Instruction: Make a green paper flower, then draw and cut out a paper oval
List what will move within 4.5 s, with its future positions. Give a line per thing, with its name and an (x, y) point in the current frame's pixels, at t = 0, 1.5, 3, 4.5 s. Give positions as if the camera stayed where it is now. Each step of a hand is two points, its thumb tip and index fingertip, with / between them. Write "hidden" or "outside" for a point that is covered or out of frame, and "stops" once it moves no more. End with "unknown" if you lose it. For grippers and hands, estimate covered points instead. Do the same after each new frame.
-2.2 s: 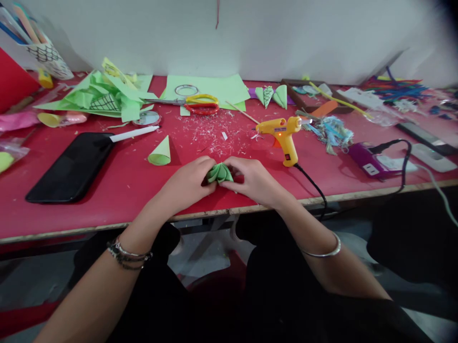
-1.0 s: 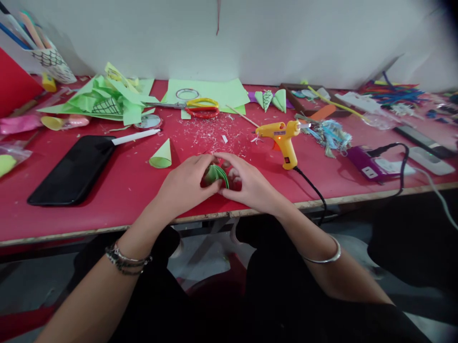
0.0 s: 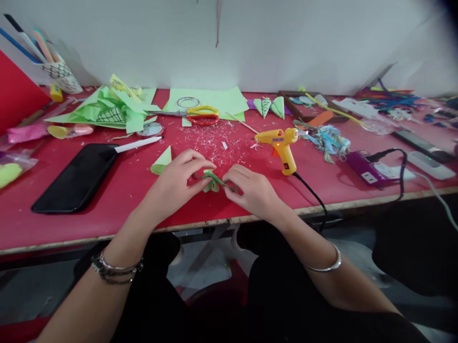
green folded paper flower: (213, 180) (224, 167) (213, 178) (208, 176)
left hand: (210, 177)/(215, 169) (209, 171)/(211, 154) (213, 174)/(210, 176) (203, 174)/(208, 171)
right hand: (227, 186)/(223, 188) (234, 173)/(242, 173) (221, 188)/(216, 179) (288, 145)/(289, 145)

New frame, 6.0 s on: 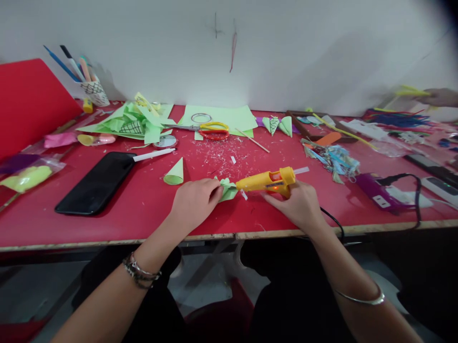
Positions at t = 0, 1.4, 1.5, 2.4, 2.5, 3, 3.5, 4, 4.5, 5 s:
green folded paper flower: (227, 190) (225, 189) (224, 189) (224, 188) (225, 188) (225, 188) (225, 188) (224, 181) (225, 186) (224, 199)
yellow hot glue gun: (272, 181) (269, 177) (268, 177) (267, 176) (268, 176) (268, 175) (273, 174) (286, 160) stops
left hand: (220, 189)/(215, 194) (217, 187)/(214, 194) (217, 187)/(214, 194) (216, 186)/(213, 194) (216, 186)/(213, 194) (217, 187)/(214, 194) (217, 187)/(213, 194) (215, 187)/(212, 186) (213, 189)/(215, 186) (219, 195)/(225, 194)
right hand: (263, 192)/(272, 185) (267, 189)/(273, 183) (268, 189)/(273, 183) (270, 188)/(272, 181) (270, 188)/(272, 181) (272, 188)/(272, 182) (267, 186)/(273, 182) (284, 174)/(287, 166) (266, 189)/(250, 190) (234, 204)/(228, 200)

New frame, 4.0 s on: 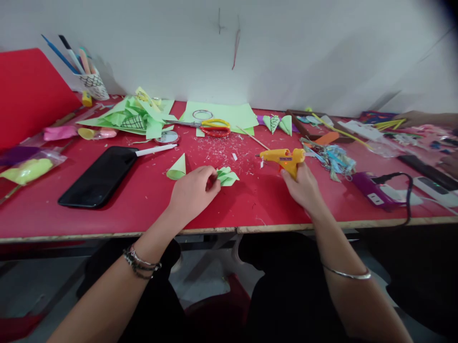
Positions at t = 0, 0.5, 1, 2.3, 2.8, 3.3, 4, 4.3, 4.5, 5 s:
green folded paper flower: (226, 176) (227, 181) (226, 194) (232, 189) stops
left hand: (217, 182)/(215, 182) (215, 184)/(217, 181) (222, 190)/(227, 189) (229, 190)/(237, 182) (230, 189)/(239, 182) (230, 190)/(239, 182) (232, 187)/(239, 182) (232, 188)/(241, 181) (232, 189)/(241, 181) (229, 190)/(240, 180)
right hand: (283, 171)/(287, 163) (267, 184)/(252, 185) (236, 198)/(230, 195) (235, 198)/(235, 200) (237, 197)/(236, 200) (233, 196)/(232, 198) (240, 200)/(234, 198) (239, 199)/(235, 200) (236, 199)/(235, 200) (233, 195)/(234, 197)

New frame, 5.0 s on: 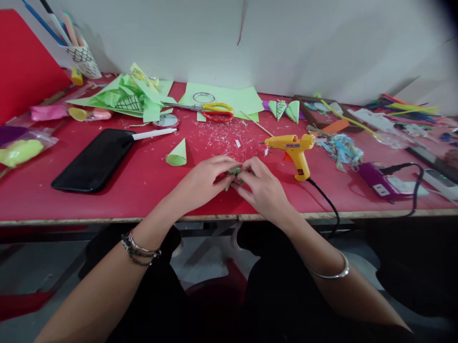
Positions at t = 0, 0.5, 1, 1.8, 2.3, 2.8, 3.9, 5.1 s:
left hand: (231, 177)/(243, 167) (232, 176)/(244, 167) (234, 177)/(245, 167) (232, 178)/(246, 169) (232, 177)/(244, 170) (236, 183)/(246, 162) (232, 184)/(246, 169) (236, 188)/(249, 172)

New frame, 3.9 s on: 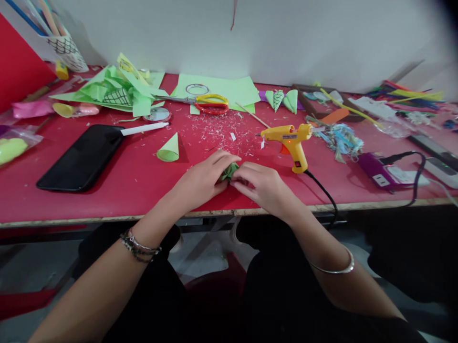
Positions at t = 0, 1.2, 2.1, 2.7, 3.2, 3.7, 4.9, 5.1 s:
right hand: (234, 181)/(233, 185) (232, 179)/(232, 181) (234, 182)/(232, 184) (242, 172)/(239, 161) (237, 182)/(238, 160) (233, 182)/(236, 166) stops

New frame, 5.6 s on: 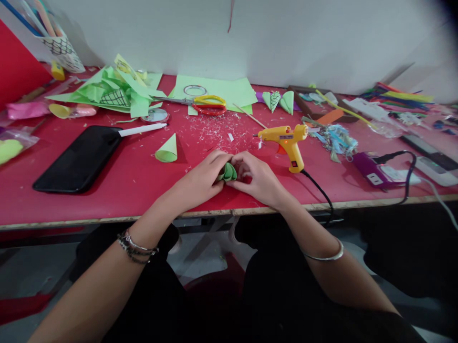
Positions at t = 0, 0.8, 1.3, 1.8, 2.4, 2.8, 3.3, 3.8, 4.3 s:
left hand: (221, 180)/(235, 166) (222, 178)/(237, 164) (224, 181)/(237, 161) (219, 182)/(233, 151) (216, 167)/(229, 149) (222, 171)/(232, 155) (222, 170)/(233, 156) (225, 175)/(232, 158) (223, 171)/(233, 158)
right hand: (229, 183)/(231, 168) (229, 186)/(229, 167) (230, 182)/(228, 167) (228, 184)/(229, 169) (247, 166)/(244, 152) (231, 179)/(229, 162) (227, 181)/(226, 167) (224, 179)/(227, 171) (224, 183)/(227, 172)

